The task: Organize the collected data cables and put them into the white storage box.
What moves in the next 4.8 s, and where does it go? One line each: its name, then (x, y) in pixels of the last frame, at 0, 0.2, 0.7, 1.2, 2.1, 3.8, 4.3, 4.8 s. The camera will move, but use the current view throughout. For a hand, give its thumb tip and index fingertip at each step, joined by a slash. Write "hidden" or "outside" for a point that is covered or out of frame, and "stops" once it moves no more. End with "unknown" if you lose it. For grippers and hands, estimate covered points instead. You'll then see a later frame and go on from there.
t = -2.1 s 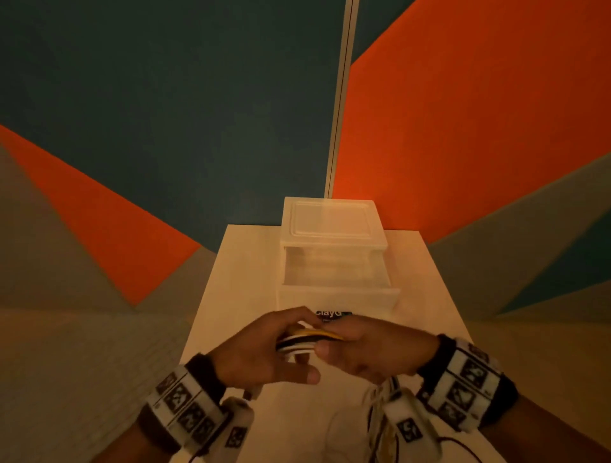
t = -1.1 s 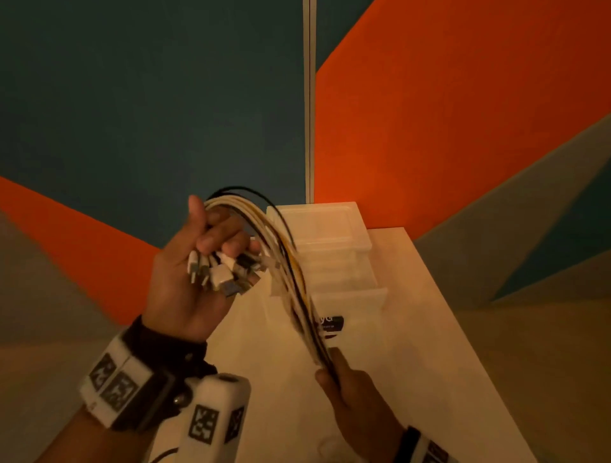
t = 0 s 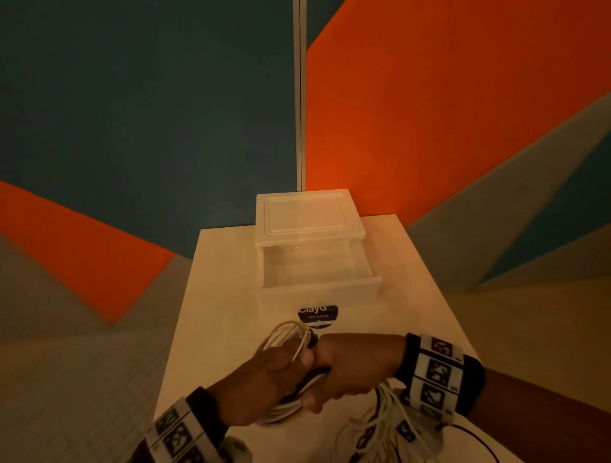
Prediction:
bundle of white, black and yellow data cables: (298, 377) (302, 395) (318, 398) (287, 324) (254, 245) (306, 380) (292, 366) (305, 329)
left hand: (314, 346)/(328, 373) (318, 357)/(341, 364) (314, 415)/(315, 390) (285, 307)/(290, 292) (241, 210)/(239, 206) (323, 387)/(337, 361) (279, 349)/(298, 327) (288, 325)/(292, 303)
right hand: (300, 400)/(307, 401) (302, 401)/(312, 399) (321, 386)/(315, 349) (322, 323)/(319, 309) (317, 362)/(314, 361) (315, 380)/(306, 321) (330, 336)/(323, 312) (351, 307)/(329, 317)

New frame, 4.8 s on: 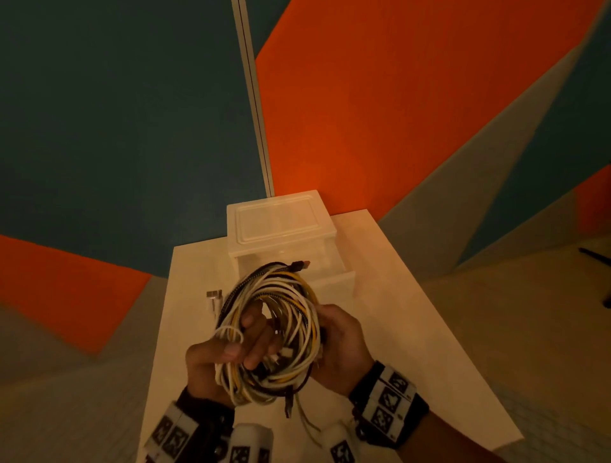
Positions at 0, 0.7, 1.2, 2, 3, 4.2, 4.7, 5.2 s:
bundle of white, black and yellow data cables: (270, 332) (279, 310) (296, 258) (280, 319) (292, 346) (279, 310) (282, 273) (294, 271)
left hand: (252, 331)/(255, 308) (252, 301)/(269, 294) (288, 378)/(294, 403) (248, 315)/(264, 301) (283, 343)/(294, 336) (270, 315)/(265, 315) (266, 261)/(284, 263) (259, 302)/(248, 292)
right hand: (314, 304)/(292, 317) (295, 313)/(292, 301) (306, 271)/(312, 255) (294, 321)/(293, 297) (308, 336)/(289, 304) (289, 294)/(284, 285) (294, 269)/(293, 273) (303, 272)/(309, 266)

